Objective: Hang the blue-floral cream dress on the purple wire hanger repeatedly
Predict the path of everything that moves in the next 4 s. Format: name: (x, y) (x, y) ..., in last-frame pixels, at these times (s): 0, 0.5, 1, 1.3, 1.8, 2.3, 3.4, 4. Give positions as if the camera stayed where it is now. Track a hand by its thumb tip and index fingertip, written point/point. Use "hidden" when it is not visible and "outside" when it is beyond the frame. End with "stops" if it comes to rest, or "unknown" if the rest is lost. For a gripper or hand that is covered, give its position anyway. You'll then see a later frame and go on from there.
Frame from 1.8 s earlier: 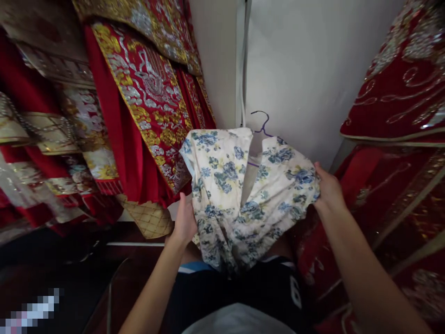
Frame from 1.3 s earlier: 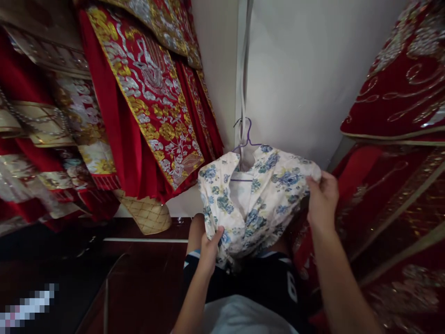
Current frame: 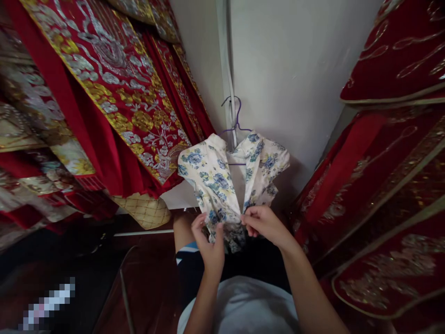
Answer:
blue-floral cream dress: (233, 188) (238, 183) (241, 183) (240, 189) (230, 180) (243, 192) (246, 212) (231, 190)
left hand: (220, 223)/(206, 215) (247, 224)/(247, 229) (248, 204)/(250, 207) (242, 148)/(245, 148) (167, 134)/(176, 135) (205, 192)/(205, 192) (233, 214)/(228, 218) (199, 174)/(199, 179)
right hand: (240, 218)/(245, 226) (244, 190)/(246, 197) (243, 147)/(242, 154) (247, 146)/(246, 154) (240, 178)/(242, 185) (249, 197)/(250, 203) (257, 188)/(256, 191) (255, 162)/(251, 156)

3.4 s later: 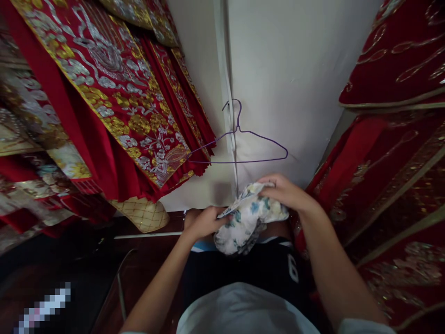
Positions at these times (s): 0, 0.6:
blue-floral cream dress: (245, 218) (229, 194)
left hand: (232, 220)/(227, 223) (197, 178)/(198, 183)
right hand: (255, 194)/(255, 196) (254, 165)/(250, 159)

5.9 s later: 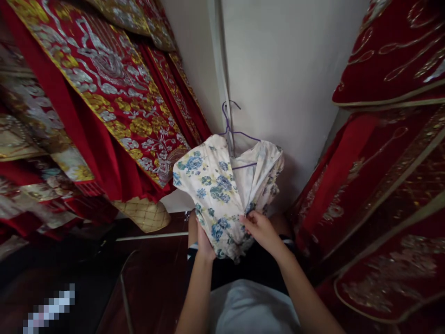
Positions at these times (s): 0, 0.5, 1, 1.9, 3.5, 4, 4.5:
blue-floral cream dress: (228, 195) (225, 192) (231, 187) (235, 190) (255, 240) (235, 203) (235, 197)
left hand: (209, 217)/(220, 210) (219, 224)/(207, 217) (239, 228)/(239, 232) (236, 147)/(236, 153) (247, 231)/(256, 232) (202, 209)/(197, 211) (200, 174)/(202, 176)
right hand: (239, 216)/(247, 224) (240, 215)/(241, 227) (238, 191)/(237, 198) (237, 154)/(236, 163) (245, 236)/(245, 234) (247, 166)/(243, 162) (260, 168)/(262, 170)

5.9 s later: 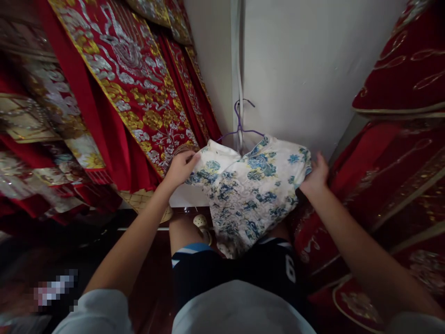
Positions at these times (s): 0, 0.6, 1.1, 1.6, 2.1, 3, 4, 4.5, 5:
blue-floral cream dress: (247, 190) (223, 207) (190, 237) (237, 184) (240, 192) (234, 185) (244, 188) (243, 187) (245, 181)
purple wire hanger: (241, 135) (192, 156) (187, 195) (246, 125) (240, 139) stops
left hand: (201, 154)/(201, 157) (201, 152)/(205, 157) (218, 150)/(232, 165) (203, 182)/(210, 179) (217, 203)/(215, 199) (228, 219)/(220, 211) (241, 183)/(243, 176) (230, 135)/(230, 144) (193, 178)/(192, 187)
right hand: (318, 148)/(305, 151) (265, 252)/(231, 206) (262, 185)/(260, 197) (299, 141)/(291, 148) (311, 182)/(308, 181) (242, 217)/(239, 224) (249, 148)/(248, 153) (243, 161)/(242, 167) (242, 180)/(244, 184)

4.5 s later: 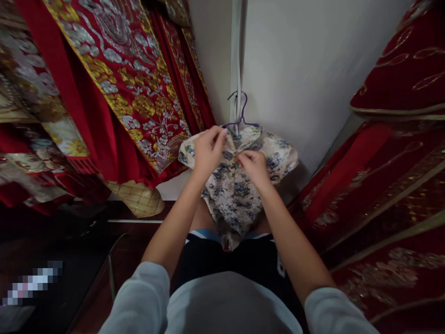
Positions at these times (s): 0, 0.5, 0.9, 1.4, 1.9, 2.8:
blue-floral cream dress: (236, 184) (239, 178) (243, 187) (244, 230) (255, 215) (233, 192)
purple wire hanger: (241, 124) (241, 124) (241, 124) (241, 124) (241, 124) (247, 135)
left hand: (225, 129)/(225, 139) (186, 172)/(185, 182) (211, 189)/(212, 196) (248, 197)/(250, 204) (228, 229)/(222, 227) (197, 168)/(194, 165)
right hand: (238, 157)/(236, 163) (236, 176)/(238, 181) (252, 193)/(252, 198) (244, 203)/(237, 206) (268, 192)/(264, 189) (258, 155)/(264, 161)

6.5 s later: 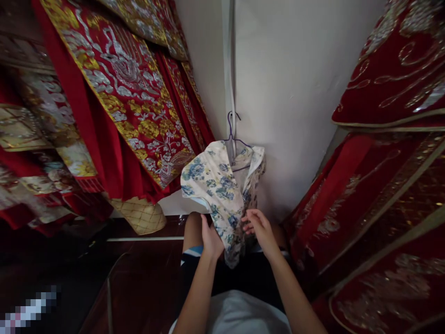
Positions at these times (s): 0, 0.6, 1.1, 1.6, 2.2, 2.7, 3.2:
blue-floral cream dress: (226, 193) (224, 196) (238, 192) (226, 190) (236, 196) (229, 191) (245, 213)
left hand: (207, 211)/(224, 205) (214, 221)/(210, 215) (237, 219)/(238, 225) (235, 230)/(239, 234) (236, 154)/(239, 156) unknown
right hand: (247, 212)/(247, 214) (248, 206)/(248, 214) (243, 207)/(240, 213) (239, 149)/(239, 155) (242, 156)/(239, 161) (246, 183)/(244, 187) (269, 206)/(269, 216)

